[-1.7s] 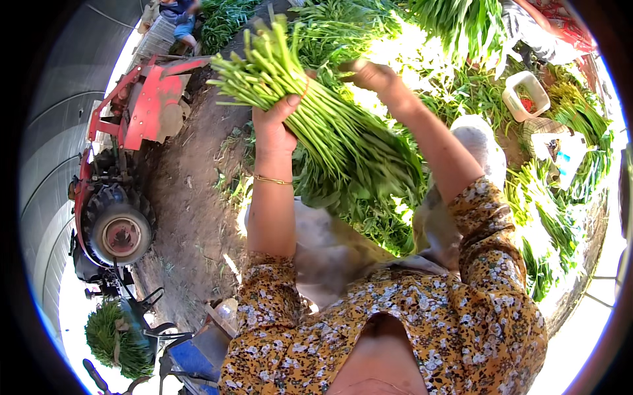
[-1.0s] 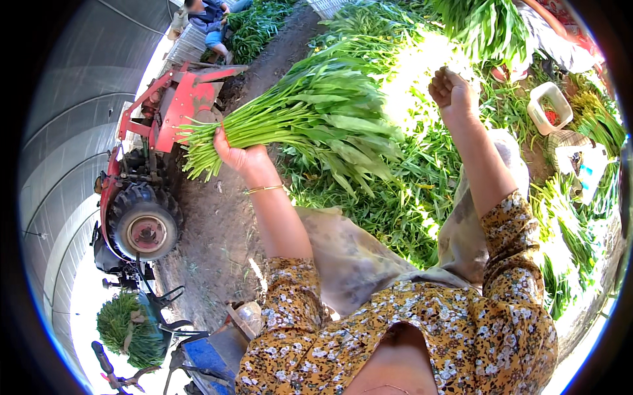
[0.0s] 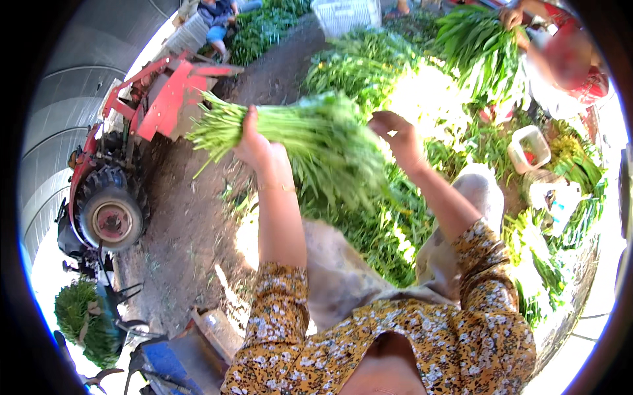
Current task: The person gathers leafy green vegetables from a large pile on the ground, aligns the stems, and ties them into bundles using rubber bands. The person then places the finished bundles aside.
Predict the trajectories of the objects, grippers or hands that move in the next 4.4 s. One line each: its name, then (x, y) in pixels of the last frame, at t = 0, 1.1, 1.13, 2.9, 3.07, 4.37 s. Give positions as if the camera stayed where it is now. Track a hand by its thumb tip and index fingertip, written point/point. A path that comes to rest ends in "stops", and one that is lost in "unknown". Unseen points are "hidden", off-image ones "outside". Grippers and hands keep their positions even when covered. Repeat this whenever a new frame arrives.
tied bundle of leafy greens: (292, 136) (563, 116) (551, 103) hidden hidden hidden
left hand: (254, 109)/(239, 109) (298, 109)/(279, 96) (292, 112)/(272, 99) (318, 181)/(316, 181) (319, 185)/(319, 187) (301, 163)/(298, 159)
right hand: (369, 128)/(372, 113) (567, 154)/(595, 129) (574, 161)/(594, 131) (329, 140)/(336, 128) (337, 149)/(347, 128) (326, 156)/(331, 149)

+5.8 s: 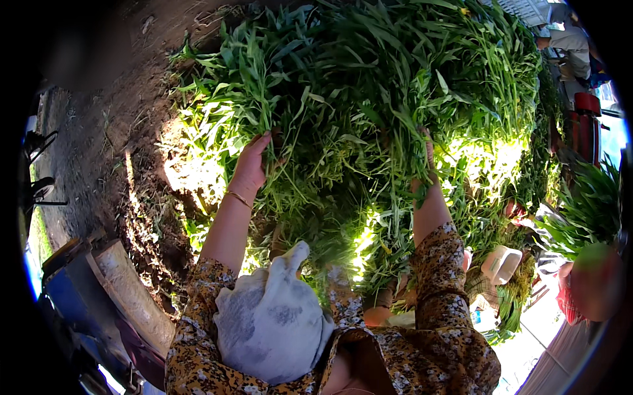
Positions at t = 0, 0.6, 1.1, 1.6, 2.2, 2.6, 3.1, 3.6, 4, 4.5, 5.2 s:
loose bunch of leafy greens: (255, 99) (272, 111) (269, 84) (270, 135) (234, 150) (215, 157) (232, 159) (242, 176) (234, 163) (223, 167) (223, 150)
left hand: (269, 134)/(275, 134) (287, 167)/(270, 152) (277, 135)/(277, 127) (270, 159)/(285, 158) (230, 160)/(246, 148) (225, 182)/(237, 172) (240, 194)/(247, 184) (239, 191)/(245, 188) (245, 193)/(254, 188) (239, 196)/(243, 185) (243, 180)/(255, 167)
right hand: (418, 124)/(401, 119) (421, 124)/(403, 121) (384, 142)/(377, 125) (332, 150)/(329, 152) (353, 127)/(364, 113) (308, 142)/(324, 115) (281, 150)/(286, 134) (301, 153)/(311, 141) (243, 179)/(259, 180) (244, 177)/(250, 177) (351, 118)/(367, 97)

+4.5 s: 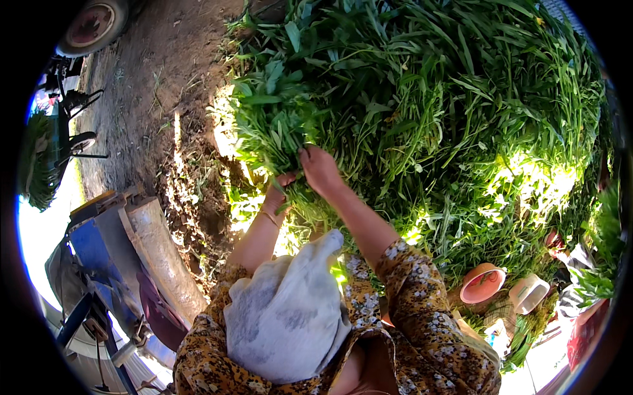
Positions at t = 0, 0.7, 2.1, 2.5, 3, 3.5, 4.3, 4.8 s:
loose bunch of leafy greens: (279, 138) (282, 122) (295, 125) (297, 126) (328, 114) (320, 128) (311, 111) (296, 130)
left hand: (292, 171)/(297, 160) (299, 156)/(314, 144) (304, 147)/(321, 138) (301, 149)/(318, 139) (327, 149)/(345, 136) (309, 147)/(325, 136) (308, 162)/(322, 138) (287, 156)/(303, 138)
right hand: (300, 152)/(305, 152) (420, 110)/(438, 91) (448, 103)/(443, 105) (431, 108)/(440, 103) (320, 158)/(371, 117) (383, 113)/(398, 111) (337, 116)/(341, 108) (363, 103)/(373, 99)

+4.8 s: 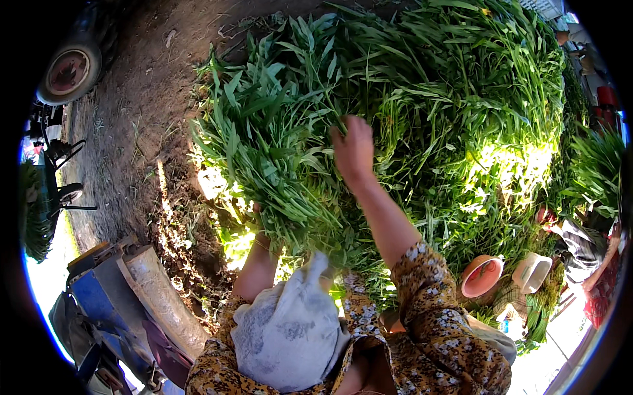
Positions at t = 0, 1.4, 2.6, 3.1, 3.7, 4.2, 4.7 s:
loose bunch of leafy greens: (272, 168) (315, 145) (323, 170) (335, 173) (372, 181) (556, 234) (527, 299)
left hand: (267, 194)/(280, 174) (311, 192)/(312, 168) (328, 209)/(342, 197) (340, 207)/(350, 190) (378, 228)/(385, 215) (454, 280)/(473, 245) (474, 372)/(513, 311)
right hand: (329, 133)/(338, 127) (345, 154)/(330, 165) (396, 184)/(391, 182) (360, 173)/(360, 174) (386, 185)/(376, 182) (531, 285)/(518, 225) (520, 306)/(513, 289)

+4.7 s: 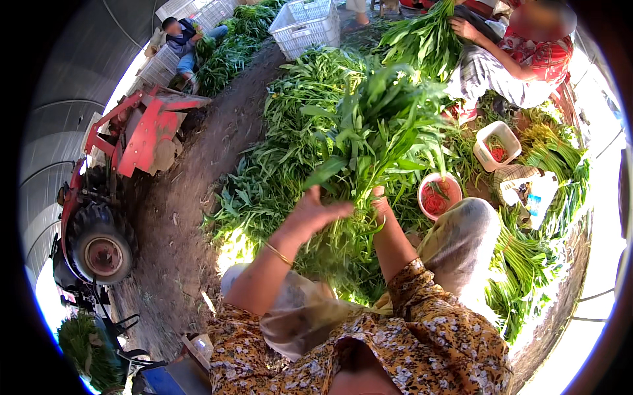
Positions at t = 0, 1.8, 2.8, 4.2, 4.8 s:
loose bunch of leafy greens: (371, 153) (244, 191) (190, 214) (213, 192) (213, 198)
metal wire hand rake: hidden hidden hidden (315, 173) (318, 193)
left hand: (354, 210)/(322, 165) (247, 132)/(256, 127) (162, 199)/(161, 196) (192, 191)/(205, 172) (183, 202)/(204, 175)
right hand: (367, 160)/(347, 162) (250, 170)/(245, 162) (285, 211)/(285, 200) (335, 174)/(342, 185) (343, 194)/(348, 199)

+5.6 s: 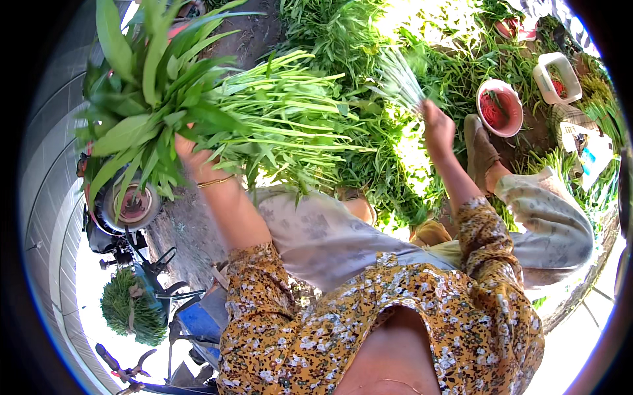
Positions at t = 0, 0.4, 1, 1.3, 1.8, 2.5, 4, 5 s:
loose bunch of leafy greens: (218, 117) (218, 111) (215, 97) (216, 94) (211, 82) (224, 67) (211, 69) (205, 98)
metal wire hand rake: (409, 89) (438, 125) (412, 93) (387, 123) (379, 119) (416, 154) (399, 144) (338, 96)
left hand: (178, 123)/(189, 97) (169, 120)/(180, 90) (186, 79)/(183, 74) (183, 72)/(174, 68) (190, 46)/(172, 56) (190, 40)/(177, 46) (162, 75)/(170, 62) (155, 131)/(170, 83)
right hand: (420, 107)/(418, 106) (441, 138)/(441, 133) (420, 115)/(417, 111) (406, 131)/(404, 130) (406, 131)/(408, 134) (416, 165)/(421, 166) (416, 146)/(415, 142) (363, 100)/(369, 101)

